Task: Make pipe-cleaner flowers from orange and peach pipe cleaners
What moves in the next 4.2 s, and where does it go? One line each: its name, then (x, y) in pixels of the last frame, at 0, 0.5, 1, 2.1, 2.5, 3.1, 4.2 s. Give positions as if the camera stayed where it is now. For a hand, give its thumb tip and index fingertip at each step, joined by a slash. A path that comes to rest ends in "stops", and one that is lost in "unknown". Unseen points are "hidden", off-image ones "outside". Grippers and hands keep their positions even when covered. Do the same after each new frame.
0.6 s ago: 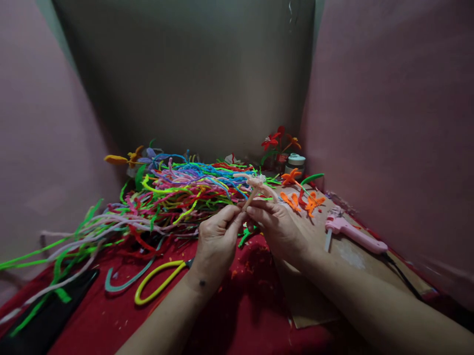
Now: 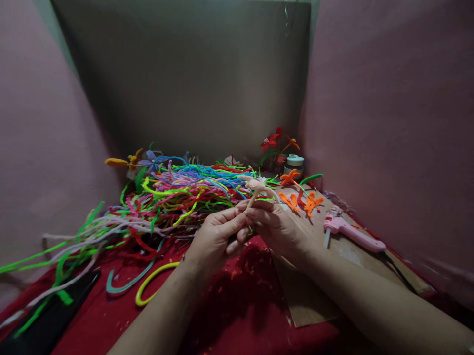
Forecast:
left hand: (249, 214)/(253, 219) (246, 221)/(249, 222) (247, 214)/(248, 223) (245, 208)/(248, 229) (242, 220)/(245, 220) (246, 215)/(247, 221) (245, 220)/(246, 229)
right hand: (248, 214)/(246, 192) (247, 212)/(244, 201) (246, 214)/(243, 210) (248, 211)/(244, 210) (246, 213)/(242, 211) (243, 213)/(245, 217) (246, 217)/(248, 223)

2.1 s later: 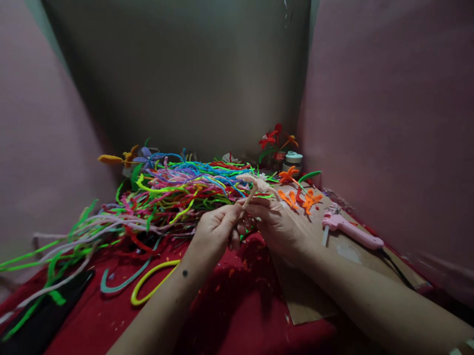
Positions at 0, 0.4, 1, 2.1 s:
left hand: (242, 205)/(245, 227) (239, 218)/(243, 218) (244, 213)/(245, 219) (243, 218)/(244, 227)
right hand: (246, 209)/(242, 207) (244, 211)/(239, 209) (241, 210)/(243, 214) (243, 214)/(245, 221)

